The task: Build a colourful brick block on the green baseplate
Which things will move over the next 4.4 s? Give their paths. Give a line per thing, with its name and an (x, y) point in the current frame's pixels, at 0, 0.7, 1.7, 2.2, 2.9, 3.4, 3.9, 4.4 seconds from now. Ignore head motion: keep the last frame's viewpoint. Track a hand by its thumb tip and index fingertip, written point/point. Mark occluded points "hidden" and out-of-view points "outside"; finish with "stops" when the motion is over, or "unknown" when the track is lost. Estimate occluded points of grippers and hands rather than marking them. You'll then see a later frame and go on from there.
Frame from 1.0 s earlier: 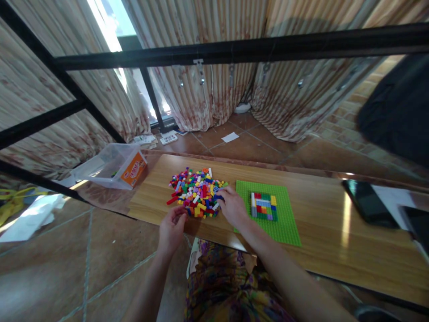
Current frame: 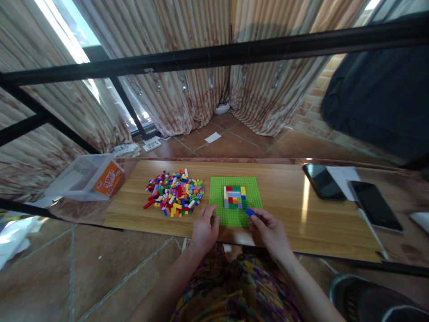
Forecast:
blue brick: (249, 212) (221, 215) (270, 208) (270, 210) (270, 204) stops
white brick: hidden hidden hidden hidden (219, 208) (232, 214) (231, 200) (229, 194)
left hand: (215, 216)/(219, 208) (189, 206)/(190, 204) (192, 203)/(191, 205) (192, 203)/(192, 205) (220, 205)/(221, 212) (235, 210)/(236, 217) (223, 199)/(225, 199) (223, 194)/(224, 192)
right hand: (250, 214)/(249, 210) (224, 218)/(221, 214) (274, 210)/(272, 207) (274, 211)/(271, 208) (276, 203)/(271, 201) (235, 219)/(232, 209) (232, 204)/(230, 195) (229, 198)/(229, 189)

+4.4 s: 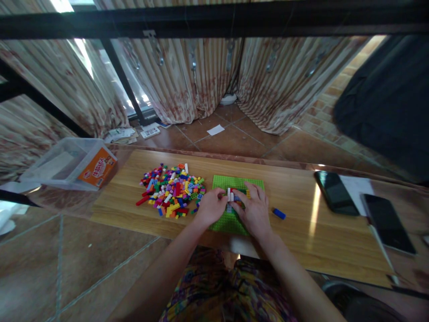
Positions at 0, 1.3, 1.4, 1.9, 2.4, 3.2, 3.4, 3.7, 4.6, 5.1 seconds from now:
blue brick: (279, 214) (279, 214) (279, 214) (279, 214) (277, 210) (237, 196) stops
right hand: (233, 201)/(233, 192) (232, 201)/(231, 198) (232, 200)/(231, 198) (247, 203)/(245, 199) (280, 211)/(279, 206) (238, 199)/(240, 200) (236, 199)/(239, 200) (237, 202)/(235, 200) (236, 201)/(236, 194) (239, 202)/(234, 198)

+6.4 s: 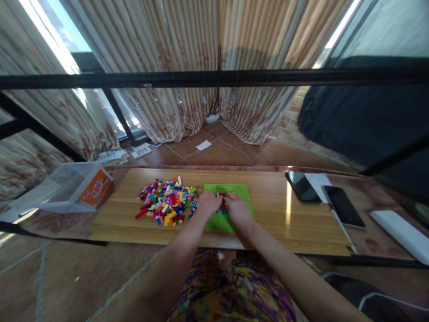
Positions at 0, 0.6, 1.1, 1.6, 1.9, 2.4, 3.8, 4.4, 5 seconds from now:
yellow brick: hidden hidden hidden hidden hidden hidden (179, 207) (206, 215) (227, 209)
left hand: (221, 198)/(217, 204) (168, 209)/(169, 208) (140, 212)/(135, 207) (145, 206)/(146, 202) stops
right hand: (228, 204)/(222, 205) (239, 235)/(230, 232) (205, 222)/(200, 221) (191, 207)/(188, 205) (190, 209)/(187, 211) (172, 203)/(172, 200) (178, 210)/(180, 210) (207, 216)/(209, 213) (229, 211)/(231, 210)

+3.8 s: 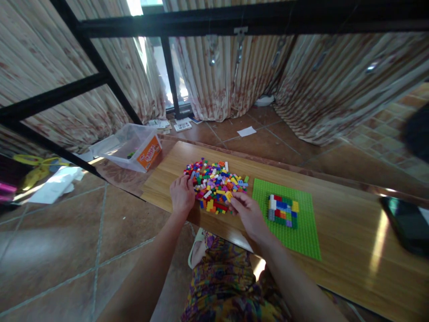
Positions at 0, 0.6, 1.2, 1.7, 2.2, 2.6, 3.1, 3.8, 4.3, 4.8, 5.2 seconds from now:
yellow brick: (229, 195) (261, 215) (286, 216) (280, 208) (280, 207) (280, 206) hidden hidden (280, 206) stops
right hand: (230, 198)/(228, 198) (265, 218)/(264, 213) (291, 220)/(290, 218) (287, 212)/(280, 210) (286, 210)/(283, 209) (286, 210)/(282, 207) (265, 216)/(277, 201) (265, 218)/(280, 199) (275, 221)/(287, 204) (265, 221)/(277, 204) (264, 216)/(264, 202)

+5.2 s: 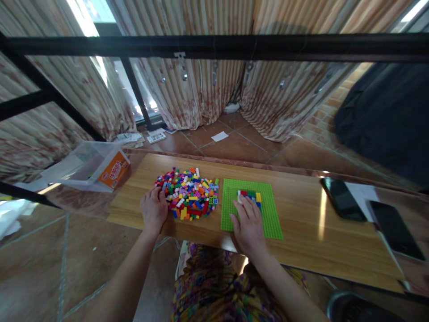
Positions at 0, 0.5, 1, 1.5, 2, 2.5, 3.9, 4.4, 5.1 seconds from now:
thin light green brick: hidden hidden (210, 201) (239, 201) (255, 198) stops
right hand: (233, 214)/(232, 201) (211, 205)/(210, 197) (209, 203)/(208, 201) (243, 204)/(238, 200) (257, 202)/(252, 200) (256, 203)/(249, 200) (257, 202)/(251, 198) (258, 201)/(253, 201) (258, 202)/(253, 195)

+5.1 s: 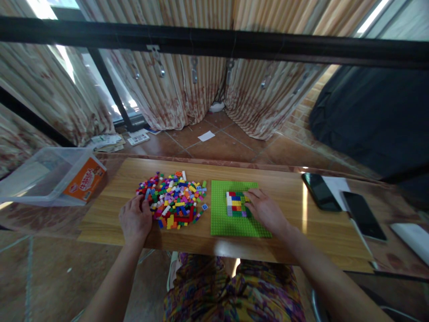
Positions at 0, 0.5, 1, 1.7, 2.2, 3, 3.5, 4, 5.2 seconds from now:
small grey brick: hidden hidden hidden hidden hidden hidden hidden (230, 223) (248, 204)
right hand: (247, 203)/(242, 196) (248, 197)/(248, 188) (243, 195)/(247, 188) (242, 194)/(246, 188) (243, 195)/(246, 188) (217, 221)/(210, 218) (203, 210)/(197, 209) (230, 224)/(229, 222) (250, 203)/(249, 202)

